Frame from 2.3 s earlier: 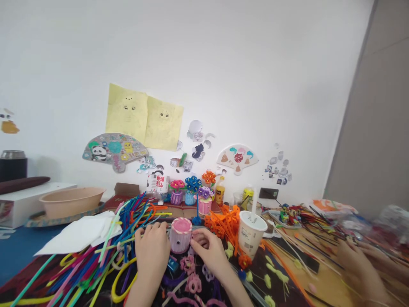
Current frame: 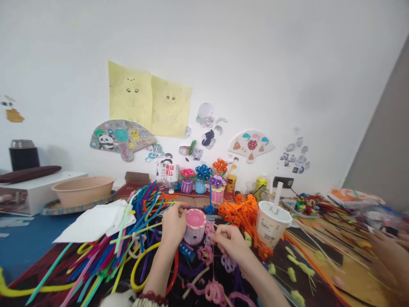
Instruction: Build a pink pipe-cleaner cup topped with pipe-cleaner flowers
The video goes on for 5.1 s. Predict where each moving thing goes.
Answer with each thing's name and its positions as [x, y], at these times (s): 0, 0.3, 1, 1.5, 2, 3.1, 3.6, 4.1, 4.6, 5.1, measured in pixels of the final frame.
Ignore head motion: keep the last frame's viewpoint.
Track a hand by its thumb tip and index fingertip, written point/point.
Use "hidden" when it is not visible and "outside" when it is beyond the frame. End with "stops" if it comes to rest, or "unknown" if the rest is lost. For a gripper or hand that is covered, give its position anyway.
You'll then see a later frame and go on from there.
pink pipe-cleaner cup: [194, 226] [194, 228] [211, 215] [214, 218] [217, 219] [229, 216] [230, 218] [228, 219] [227, 218] [226, 214]
small googly eye: hidden hidden hidden hidden hidden hidden hidden [222, 214] [221, 215] [214, 210]
left hand: [189, 207]/[187, 208] [186, 209]/[188, 207] [203, 206]/[205, 198] [210, 211]/[208, 198] [212, 210]/[211, 198] [188, 220]/[194, 224] [200, 208]/[202, 214] [225, 210]/[220, 217] [224, 211]/[216, 217] [216, 206]/[213, 212]
right hand: [211, 234]/[217, 245] [211, 235]/[211, 235] [226, 213]/[212, 206] [228, 214]/[219, 204] [232, 211]/[223, 204] [243, 206]/[230, 200] [244, 206]/[229, 199] [243, 207]/[223, 204] [242, 208]/[226, 202] [228, 224]/[227, 200]

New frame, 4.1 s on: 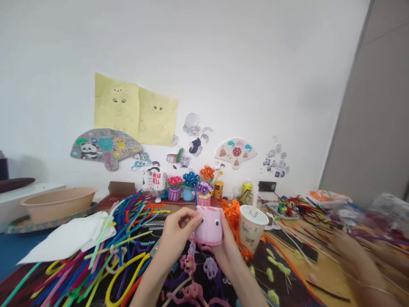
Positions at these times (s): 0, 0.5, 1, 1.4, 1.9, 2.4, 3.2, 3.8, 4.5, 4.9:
left hand: [203, 216]/[200, 224] [203, 218]/[197, 224] [196, 213]/[194, 220] [184, 216]/[180, 222] [182, 226]/[185, 224] [195, 222]/[200, 214] [187, 229]/[196, 224] [185, 228]/[195, 225] [179, 227]/[180, 231] [171, 242]/[177, 243]
right hand: [222, 213]/[205, 211] [222, 214]/[208, 209] [207, 230]/[209, 207] [201, 229]/[213, 209] [202, 231]/[212, 208] [206, 227]/[211, 206] [201, 231]/[212, 209] [202, 232]/[213, 209] [211, 229]/[211, 212] [213, 229]/[211, 210]

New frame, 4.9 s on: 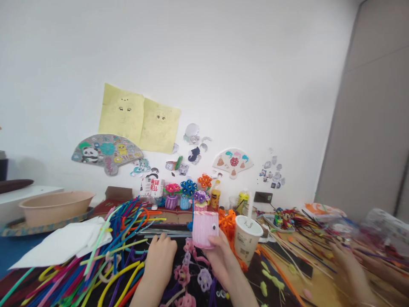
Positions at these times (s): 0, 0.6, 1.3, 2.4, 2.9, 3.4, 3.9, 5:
small googly eye: hidden hidden hidden [196, 227] [198, 229] [204, 232] [203, 234] [195, 232]
left hand: [167, 251]/[173, 253] [170, 248]/[176, 249] [186, 230]/[190, 226] [194, 228]/[194, 226] [197, 230]/[198, 229] [201, 237]/[205, 235] [200, 237]/[205, 235] [193, 235]/[195, 234]
right hand: [210, 238]/[209, 219] [202, 240]/[213, 214] [198, 259]/[199, 221] [200, 256]/[202, 222] [204, 261]/[203, 221] [211, 228]/[207, 220] [214, 228]/[210, 219] [203, 262]/[200, 227]

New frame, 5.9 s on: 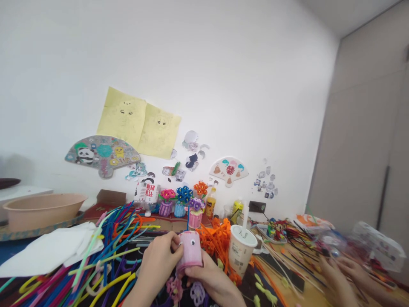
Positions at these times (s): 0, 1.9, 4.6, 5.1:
pink pipe-cleaner cup: [190, 251] [193, 247] [211, 243] [208, 244]
left hand: [178, 245]/[179, 248] [168, 245]/[169, 253] unknown
right hand: [184, 273]/[183, 250] [193, 253]/[189, 242] [204, 249]/[204, 235] [198, 247]/[207, 224]

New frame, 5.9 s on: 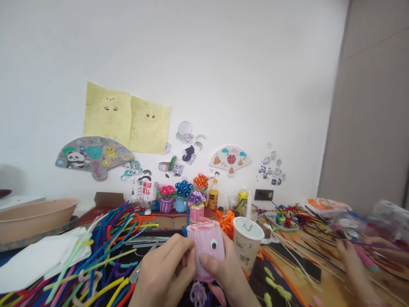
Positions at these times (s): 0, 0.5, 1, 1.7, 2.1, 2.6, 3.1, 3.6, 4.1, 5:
left hand: [189, 250]/[195, 253] [183, 268]/[195, 246] [188, 267]/[199, 254] [196, 263]/[199, 263] [191, 253]/[194, 256] [193, 251]/[199, 248] [191, 255]/[200, 250] [194, 251]/[198, 257] [193, 249]/[196, 260] [198, 244]/[197, 255]
right hand: [202, 258]/[202, 222] [201, 252]/[203, 223] [190, 252]/[199, 224] [197, 257]/[201, 227] [200, 259]/[202, 227] [204, 254]/[208, 221] [203, 255]/[211, 217] [201, 256]/[210, 219] [199, 258]/[208, 221] [198, 251]/[219, 220]

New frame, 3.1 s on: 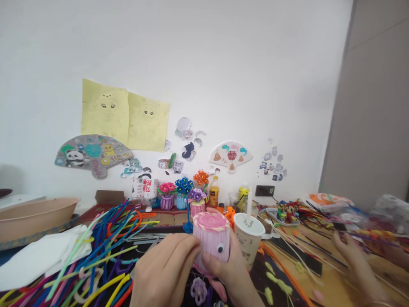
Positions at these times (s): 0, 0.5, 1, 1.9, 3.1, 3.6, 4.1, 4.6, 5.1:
left hand: [190, 253]/[199, 248] [193, 249]/[197, 254] [192, 247]/[195, 258] [197, 242]/[196, 253] [194, 245]/[195, 250] [191, 245]/[192, 253] [190, 243]/[193, 256] [196, 246]/[195, 258] [199, 243]/[195, 254]
right hand: [202, 253]/[210, 214] [200, 254]/[209, 216] [199, 255]/[208, 218] [197, 248]/[219, 217] [200, 248]/[211, 216] [194, 251]/[209, 215] [194, 252]/[209, 214] [196, 250]/[209, 214] [199, 249]/[212, 211]

